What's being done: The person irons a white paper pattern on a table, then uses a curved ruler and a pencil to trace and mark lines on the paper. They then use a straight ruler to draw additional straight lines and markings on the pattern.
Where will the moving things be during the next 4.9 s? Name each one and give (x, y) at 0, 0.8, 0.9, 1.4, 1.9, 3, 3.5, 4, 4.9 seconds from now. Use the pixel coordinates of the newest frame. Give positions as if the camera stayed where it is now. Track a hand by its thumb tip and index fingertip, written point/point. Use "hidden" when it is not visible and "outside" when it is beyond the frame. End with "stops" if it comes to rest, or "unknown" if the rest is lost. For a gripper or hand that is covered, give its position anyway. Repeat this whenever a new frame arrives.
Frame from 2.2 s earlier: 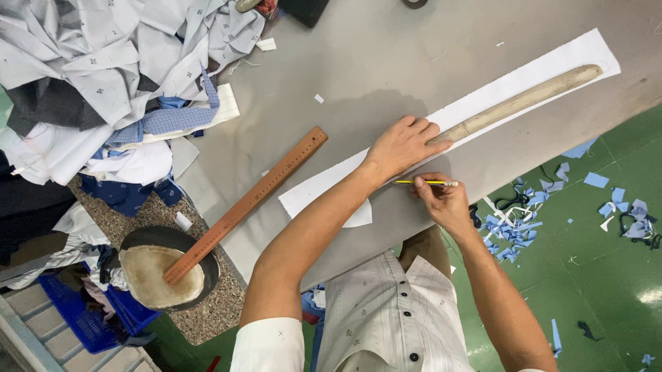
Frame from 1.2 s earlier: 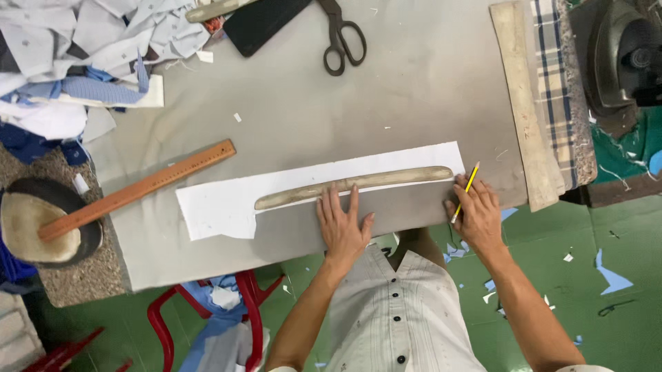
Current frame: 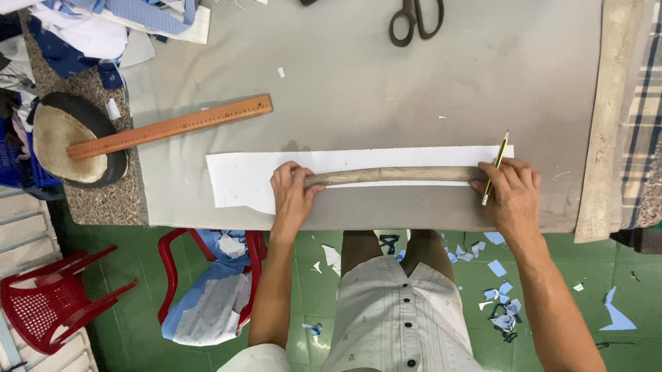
yellow and black pencil: (495, 167) (522, 138) (521, 138) (520, 162) (525, 175) (396, 149) (347, 148) (440, 146) (536, 200)
beige curved ruler: (393, 174) (393, 158) stops
left hand: (323, 188)/(312, 177) (312, 161)/(298, 153) (313, 160)/(298, 153) (356, 197)/(333, 172) (356, 191)/(333, 167) (398, 194)/(383, 162) (400, 189)/(386, 165) (452, 189)/(441, 165) (472, 185)/(491, 162)
right hand: (474, 180)/(481, 165) (486, 160)/(504, 143) (485, 159)/(505, 141) (492, 170)/(504, 162) (496, 178)/(506, 172) (393, 148)/(391, 148) (346, 151)/(349, 150) (436, 151)/(439, 149) (530, 200)/(529, 198)

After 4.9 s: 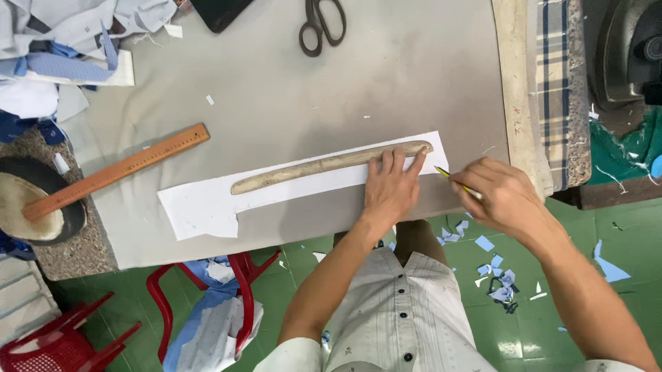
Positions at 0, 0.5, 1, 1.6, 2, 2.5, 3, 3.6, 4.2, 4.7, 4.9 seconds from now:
yellow and black pencil: (458, 183) (357, 186) (343, 183) (456, 124) (276, 155) (211, 173) (218, 172) (310, 195) (259, 205) (432, 202) (377, 194)
beige curved ruler: (333, 162) (333, 162) (333, 162) (333, 162) (333, 162) (333, 162) (333, 162) (333, 162) (333, 162) (348, 158) (349, 162)
left hand: (410, 176)/(422, 152) (386, 146)/(422, 151) (384, 146)/(423, 152) (335, 186)/(322, 168) (294, 198)/(276, 176) (289, 201)/(268, 177) (288, 200)/(269, 175) (267, 179)/(296, 170) (272, 173)/(299, 173) (271, 182)/(287, 169) (274, 189)/(268, 176)
right hand: (453, 184)/(453, 182) (346, 188)/(345, 181) (337, 183)/(337, 180) (448, 118)/(452, 121) (269, 163)/(273, 159) (208, 182)/(212, 176) (217, 183)/(218, 177) (305, 196)/(303, 193) (247, 205)/(248, 199) (416, 193)/(420, 189) (367, 191)/(368, 179)

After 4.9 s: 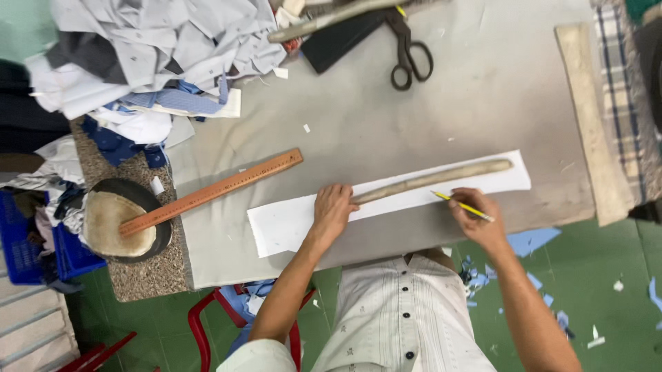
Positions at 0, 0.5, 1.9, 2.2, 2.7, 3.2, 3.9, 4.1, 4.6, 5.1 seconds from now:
yellow and black pencil: (462, 206) (434, 201) (349, 151) (320, 178) (346, 243) (320, 228) (289, 203) (303, 232) (377, 246) (359, 244)
beige curved ruler: (425, 181) (372, 109) stops
orange wooden straight ruler: (211, 192) (211, 192) (207, 194) (166, 201) (254, 265) (283, 226) (275, 225) (276, 225) (195, 233) (224, 247)
white paper pattern strip: (391, 198) (391, 198) (433, 153) (430, 153) (417, 161) stops
left hand: (356, 205)/(351, 193) (399, 210)/(388, 182) (234, 194)/(227, 174) (190, 201)/(177, 194) (261, 256)/(262, 255) (291, 224)/(290, 232) (286, 222)/(286, 231) (286, 221)/(286, 233) (216, 240)/(208, 228) (239, 251)/(229, 233)
right hand: (452, 203)/(453, 192) (426, 198)/(423, 192) (341, 159)/(339, 141) (314, 185)/(313, 169) (335, 248)/(330, 232) (311, 225)/(310, 223) (280, 202)/(280, 200) (290, 232)/(292, 229) (369, 243)/(365, 232) (352, 242)/(350, 232)

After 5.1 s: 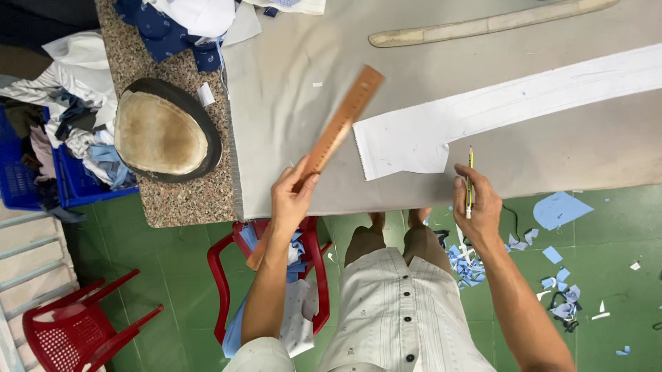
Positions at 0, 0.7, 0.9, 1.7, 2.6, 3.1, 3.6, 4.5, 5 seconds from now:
yellow and black pencil: (470, 182) (500, 194) (490, 183) (422, 145) (386, 129) (486, 178) (492, 189) (496, 170) (492, 126)
orange wooden straight ruler: (313, 167) (325, 168) (341, 143) (365, 152) (366, 153) (338, 132) (326, 176) (357, 205) (399, 218)
left hand: (317, 178)/(310, 156) (328, 172)/(329, 155) (348, 146)/(344, 144) (366, 148)/(361, 156) (367, 148)/(361, 156) (344, 146)/(342, 139) (346, 178)/(354, 165) (365, 207)/(359, 188) (406, 211)/(391, 197)
right hand: (460, 180)/(460, 168) (491, 183)/(486, 178) (479, 173)/(475, 168) (411, 140)/(406, 136) (376, 127)/(372, 125) (473, 175)/(466, 163) (486, 178)/(478, 171) (485, 160)/(479, 156) (475, 124)/(469, 123)

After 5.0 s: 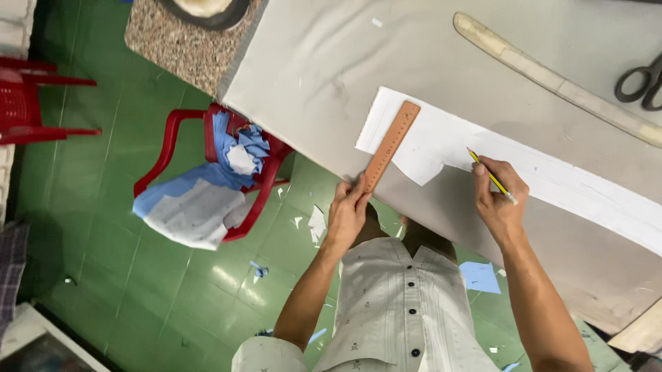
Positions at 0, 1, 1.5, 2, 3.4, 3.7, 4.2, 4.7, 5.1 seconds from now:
yellow and black pencil: (492, 176) (490, 176) (452, 211) (435, 229) (438, 219) (436, 212) (435, 212) (432, 209) (432, 205)
orange wooden straight ruler: (359, 197) (342, 189) (272, 113) (286, 95) (323, 119) stops
left hand: (369, 196)/(365, 176) (351, 188)/(346, 172) (258, 86)/(261, 70) (284, 104)/(287, 93) (335, 128)/(350, 124) (335, 135)/(350, 130) stops
right hand: (480, 164)/(476, 160) (478, 166)/(475, 160) (452, 195)/(451, 185) (434, 216)/(435, 207) (438, 205)/(437, 199) (434, 197)/(432, 191) (435, 196)/(433, 190) (432, 193)/(430, 188) (432, 191)/(430, 187)

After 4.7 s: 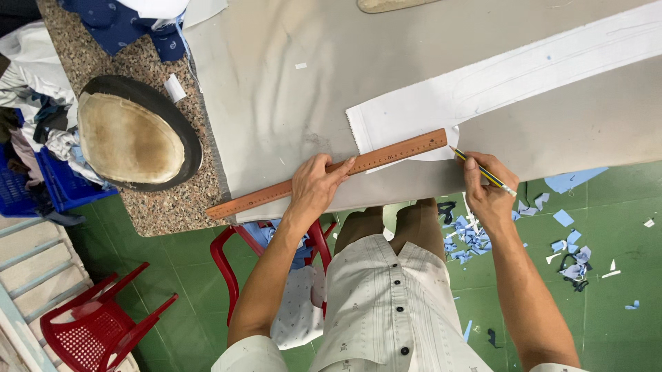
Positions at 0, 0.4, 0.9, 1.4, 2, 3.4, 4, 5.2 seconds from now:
yellow and black pencil: (483, 172) (480, 168) (476, 167) (499, 158) (500, 146) (465, 101) stops
orange wooden straight ruler: (327, 175) (325, 175) (323, 175) (201, 177) (288, 131) (300, 126) stops
round black and tan pressing pad: (139, 132) (139, 132) (139, 132) (134, 134) (108, 110) stops
left hand: (343, 176)/(354, 164) (343, 175)/(354, 163) (343, 172)/(355, 160) (225, 157)/(209, 168) (311, 129)/(324, 115) (325, 125)/(332, 107) (332, 122)/(339, 106) (333, 119)/(340, 107)
right hand: (470, 158)/(464, 154) (468, 156)/(463, 154) (462, 156)/(458, 153) (488, 144)/(478, 139) (487, 132)/(481, 126) (447, 91)/(445, 88) (449, 90)/(446, 87) (452, 86)/(448, 83)

